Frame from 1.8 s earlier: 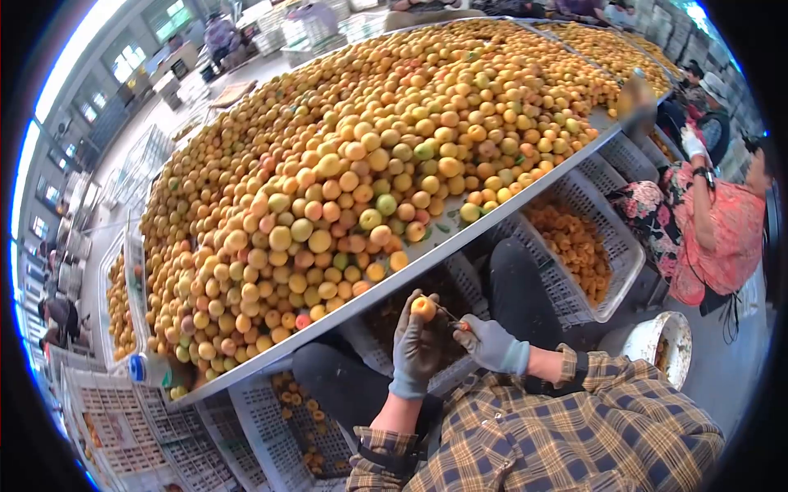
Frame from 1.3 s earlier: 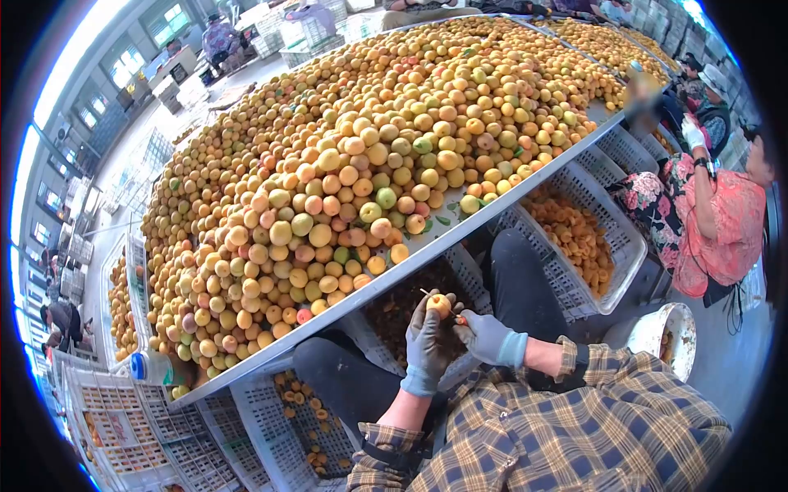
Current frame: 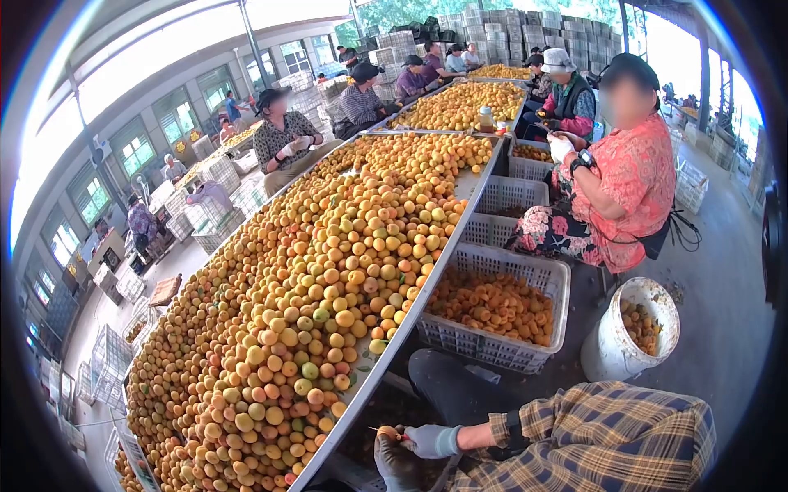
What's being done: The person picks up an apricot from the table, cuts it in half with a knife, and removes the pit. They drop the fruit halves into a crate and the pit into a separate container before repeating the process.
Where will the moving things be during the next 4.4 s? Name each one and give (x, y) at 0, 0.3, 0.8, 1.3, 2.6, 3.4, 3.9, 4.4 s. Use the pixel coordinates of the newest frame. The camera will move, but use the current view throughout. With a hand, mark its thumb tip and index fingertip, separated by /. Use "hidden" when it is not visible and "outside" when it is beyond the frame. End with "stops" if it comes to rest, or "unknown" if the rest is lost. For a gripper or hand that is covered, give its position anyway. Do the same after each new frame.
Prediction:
red-handled knife: (400, 437) (397, 435) (400, 435) (399, 436) (395, 417) (387, 440) (398, 400) (402, 434)
orange apricot: (388, 433) (385, 433) (386, 432) (388, 432) (391, 431) (382, 434) (419, 447) (433, 458)
left hand: (378, 436)/(390, 429) (379, 431)/(388, 428) (382, 430)/(393, 431) (376, 435)/(393, 431) (380, 437)/(392, 425) (374, 441)/(380, 425) (398, 436)/(420, 428) (436, 445)/(421, 431)
right hand: (400, 443)/(407, 440) (401, 443)/(407, 439) (402, 441)/(410, 440) (404, 443)/(410, 438) (404, 438)/(400, 417) (395, 446)/(383, 433) (384, 419)/(379, 422) (388, 443)/(389, 438)

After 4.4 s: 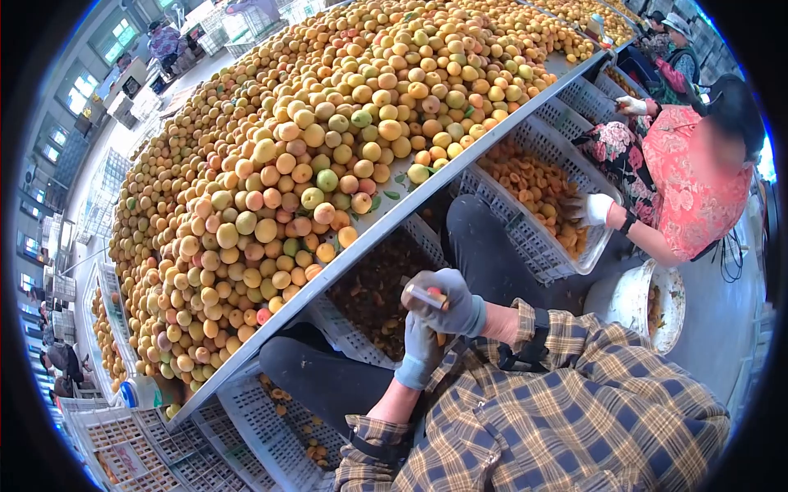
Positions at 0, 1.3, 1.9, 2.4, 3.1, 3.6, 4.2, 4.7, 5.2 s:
red-handled knife: (428, 296) (437, 232) (412, 297) (404, 317) (399, 269) (399, 281) (391, 277) (393, 280) (397, 278)
orange apricot: (440, 337) (426, 321) (353, 356) hidden hidden hidden hidden hidden hidden
left hand: (447, 321)/(439, 297) (408, 291)/(431, 291) (327, 339)/(349, 333) (268, 304)/(256, 287) (344, 273)/(346, 247) (359, 284)/(357, 257) (353, 269)/(365, 254) (351, 265)/(372, 252) (359, 263)/(371, 249)
right hand: (406, 303)/(410, 297) (420, 240)/(419, 252) (413, 310)/(411, 299) (411, 327)/(412, 321) (399, 280)/(398, 284) (397, 295)/(406, 294) (389, 289)/(398, 288) (391, 289)/(404, 288) (397, 289)/(405, 288)

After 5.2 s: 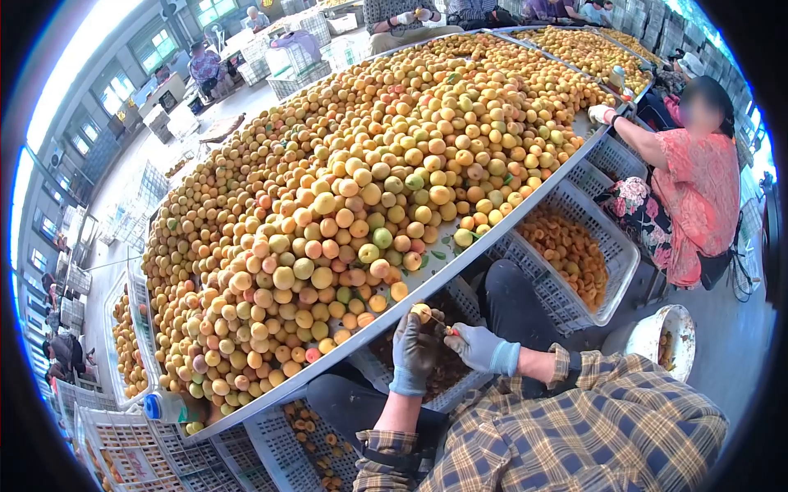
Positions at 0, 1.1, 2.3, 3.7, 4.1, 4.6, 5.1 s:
red-handled knife: (446, 328) (445, 332) (470, 292) (537, 305) (520, 262) (459, 320) (448, 362)
small yellow apricot: (420, 314) (425, 315) (446, 316) (503, 364) (491, 343) (455, 356) (456, 382)
left hand: (416, 315)/(426, 303) (413, 316)/(430, 310) (425, 317)/(440, 304) (501, 346)/(499, 334) (489, 331)/(486, 319) (443, 339)/(452, 327) (449, 359)/(453, 344)
right hand: (446, 338)/(451, 337) (447, 339)/(456, 333) (462, 311)/(453, 303) (518, 311)/(513, 317) (506, 263)/(504, 280) (457, 338)/(452, 320) (450, 363)/(450, 349)

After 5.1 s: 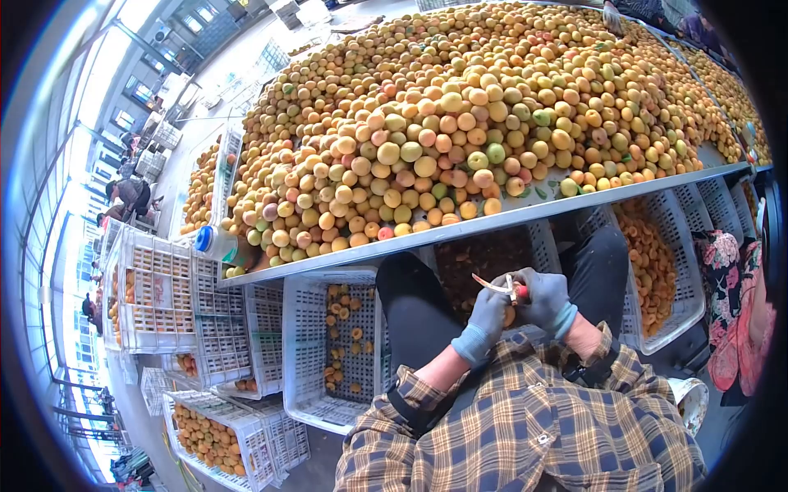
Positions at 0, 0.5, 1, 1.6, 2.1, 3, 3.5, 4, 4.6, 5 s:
red-handled knife: (510, 290) (617, 243) (623, 282) (625, 311) (619, 292) (535, 277) (533, 277) (529, 279) (523, 281) (502, 276)
large yellow apricot: (426, 167) (426, 167) (426, 167) (426, 167) (418, 168) (510, 260) (509, 274) (512, 282) (508, 287) (497, 278)
left hand: (512, 287)/(522, 277) (332, 299)/(331, 287) (368, 269)/(369, 258) (422, 188)/(419, 168) (427, 180)/(415, 157) (497, 259)/(521, 255) (498, 271)/(512, 263) (504, 280)/(515, 269) (507, 287)/(513, 278) (491, 275)/(504, 274)
right hand: (511, 293)/(518, 278) (604, 246)/(605, 239) (625, 299)/(622, 301) (619, 307)/(622, 307) (617, 303)/(620, 297) (534, 286)/(534, 295) (531, 287)/(524, 295) (527, 290)/(522, 297) (516, 288)/(517, 299) (507, 284)/(517, 279)

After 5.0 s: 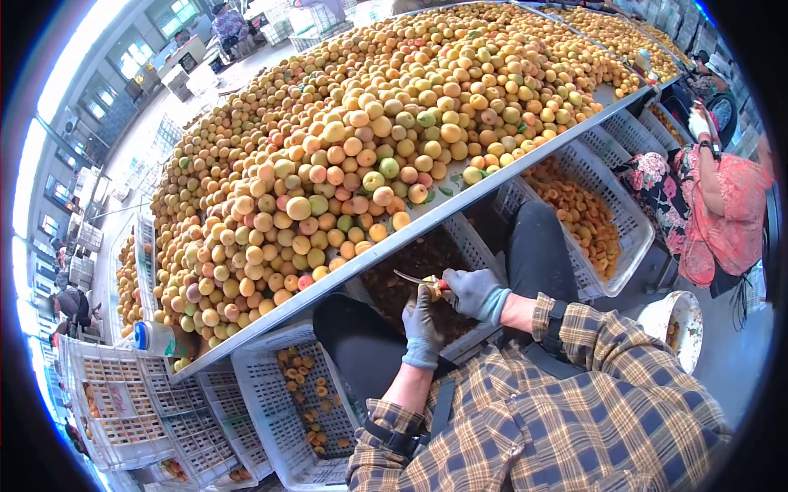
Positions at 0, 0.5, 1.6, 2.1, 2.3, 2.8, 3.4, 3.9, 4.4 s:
red-handled knife: (433, 284) (450, 290) (445, 292) (441, 294) (440, 288) (439, 291) (444, 291) (440, 292) (447, 290)
left hand: (422, 287)/(435, 281) (410, 285)/(438, 274) (426, 289)/(437, 290) (428, 285)/(437, 288) (430, 290)/(429, 289) (420, 285)/(435, 286) (444, 290)/(443, 291) (417, 282)/(432, 279) (423, 277)/(435, 281)
right hand: (441, 290)/(450, 282) (448, 299)/(454, 300) (442, 297)/(444, 301) (440, 302)/(445, 305) (437, 298)/(441, 304) (439, 298)/(443, 304) (443, 297)/(446, 300) stops

